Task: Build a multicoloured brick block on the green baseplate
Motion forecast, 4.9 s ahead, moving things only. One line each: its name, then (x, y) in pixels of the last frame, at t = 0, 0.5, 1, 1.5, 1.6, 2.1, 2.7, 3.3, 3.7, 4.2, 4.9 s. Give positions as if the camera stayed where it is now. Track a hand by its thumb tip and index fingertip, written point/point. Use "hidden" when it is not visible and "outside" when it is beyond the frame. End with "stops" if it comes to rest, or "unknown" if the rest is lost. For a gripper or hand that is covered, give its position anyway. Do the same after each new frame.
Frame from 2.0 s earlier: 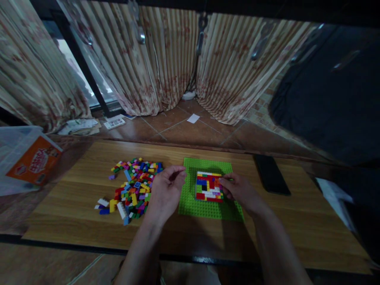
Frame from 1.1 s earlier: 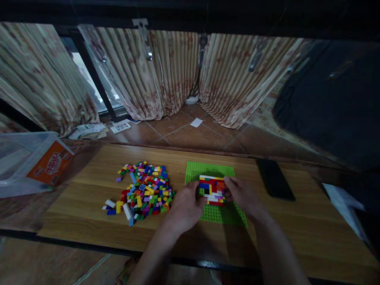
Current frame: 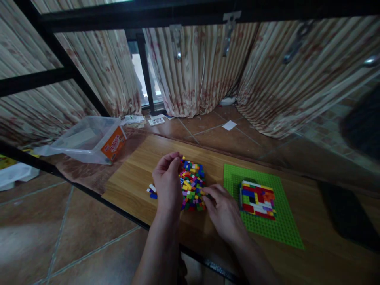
small yellow brick: (202, 192) (207, 189) (235, 192) (263, 195) stops
left hand: (182, 157)/(179, 154) (190, 159)/(187, 156) (199, 160)/(196, 158) (219, 166)/(216, 165) (219, 167)/(217, 166) (217, 167)/(215, 166) (216, 169)/(215, 166) (215, 168)/(215, 166) (215, 168)/(212, 165) (215, 168)/(213, 165) (197, 161)/(196, 160)
right hand: (206, 196)/(199, 192) (212, 189)/(205, 190) (277, 190)/(272, 195) (268, 195)/(266, 202) (269, 195)/(266, 202) (270, 199)/(266, 197) (268, 197)/(265, 197) (269, 199)/(260, 199) (291, 196)/(284, 193) (269, 192)/(267, 192) (243, 199)/(235, 195)

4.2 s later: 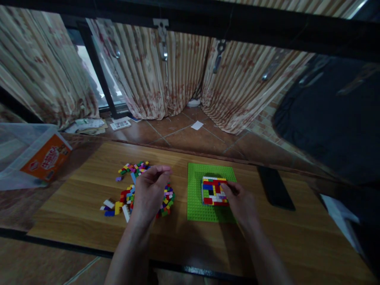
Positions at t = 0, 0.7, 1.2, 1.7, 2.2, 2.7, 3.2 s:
small lime green brick: hidden hidden (170, 206) (196, 195) (228, 190) stops
left hand: (172, 172)/(171, 169) (152, 168)/(152, 167) (150, 168)/(150, 167) (154, 168)/(153, 167) (162, 168)/(161, 168) stops
right hand: (224, 184)/(224, 184) (200, 197)/(195, 194) (174, 206)/(167, 205) (199, 197)/(194, 196) (231, 192)/(229, 191) (229, 190)/(228, 188) (227, 186)/(227, 185)

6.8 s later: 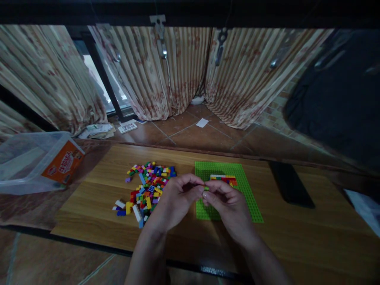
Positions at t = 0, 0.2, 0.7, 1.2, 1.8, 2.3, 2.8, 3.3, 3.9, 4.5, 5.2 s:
lime green square brick: (206, 188) (207, 189) hidden hidden (191, 200) hidden hidden hidden hidden hidden hidden
small purple brick: hidden hidden (200, 187) (185, 192) (178, 199) hidden hidden hidden hidden hidden hidden
green, blue and magenta brick cluster: hidden hidden hidden hidden hidden hidden hidden (180, 195) (188, 190) (180, 193) hidden
left hand: (206, 189)/(207, 189) (210, 190)/(208, 190) (206, 190)/(205, 186) (186, 193)/(189, 191) (173, 201)/(183, 201) (168, 192)/(178, 194) (163, 181)/(169, 184) (177, 190)/(179, 195) (187, 195)/(188, 198) (178, 193)/(181, 197) (189, 199)/(189, 202)
right hand: (203, 193)/(204, 189) (206, 193)/(205, 191) (204, 189)/(203, 193) (192, 196)/(193, 201) (187, 204)/(182, 200) (185, 205)/(177, 198) (166, 220)/(166, 207) (176, 201)/(182, 192) (191, 191)/(190, 191) (189, 202)/(185, 205) (189, 193)/(188, 197)

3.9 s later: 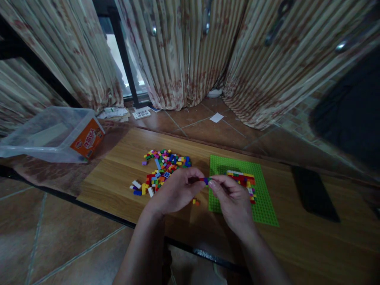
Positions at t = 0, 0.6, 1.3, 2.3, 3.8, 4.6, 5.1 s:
green, blue and magenta brick cluster: (207, 180) (197, 182) hidden hidden hidden hidden hidden
small pink brick: hidden hidden hidden hidden hidden (201, 178) (211, 183)
small dark brown brick: hidden hidden hidden hidden hidden (200, 173) (209, 176)
left hand: (206, 185)/(206, 188) (195, 182)/(197, 186) (208, 189)/(207, 192) (182, 185)/(183, 191) (208, 178)/(210, 177) (200, 173)/(204, 172) (212, 178)/(210, 179)
right hand: (210, 182)/(208, 181) (203, 193)/(199, 195) (209, 184)/(205, 187) (204, 188)/(199, 190) (208, 177)/(206, 178) (202, 189)/(196, 189) (211, 176)/(208, 177)

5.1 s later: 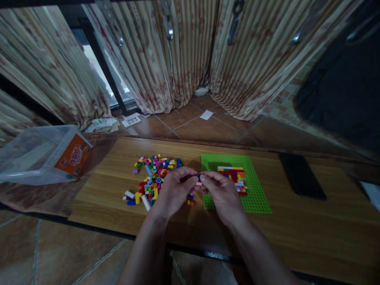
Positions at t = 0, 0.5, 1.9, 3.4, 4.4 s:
small pink brick: (199, 184) (199, 182) hidden (201, 199) (201, 199)
small light blue brick: hidden hidden hidden (157, 183) (234, 169)
left hand: (201, 178)/(200, 179) (200, 175)/(198, 175) (182, 183)/(184, 185) (104, 165)/(103, 161) (201, 166)/(202, 163)
right hand: (199, 176)/(198, 177) (205, 175)/(204, 178) (199, 190)/(187, 182) (157, 185)/(156, 180) (235, 172)/(231, 168)

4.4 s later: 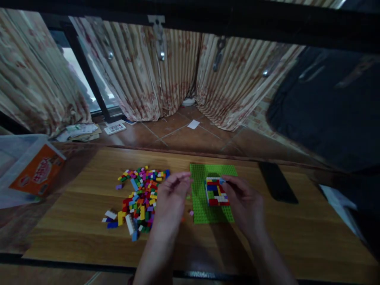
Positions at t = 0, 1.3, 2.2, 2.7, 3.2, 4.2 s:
left hand: (191, 180)/(192, 177) (224, 200)/(223, 187) (224, 204)/(220, 189) (225, 204)/(219, 188) (226, 204)/(222, 188) (228, 207)/(221, 189)
right hand: (223, 184)/(219, 180) (226, 189)/(219, 184) (231, 185)/(229, 180) (226, 188)/(223, 182) (225, 188)/(220, 185) (228, 182)/(227, 176)

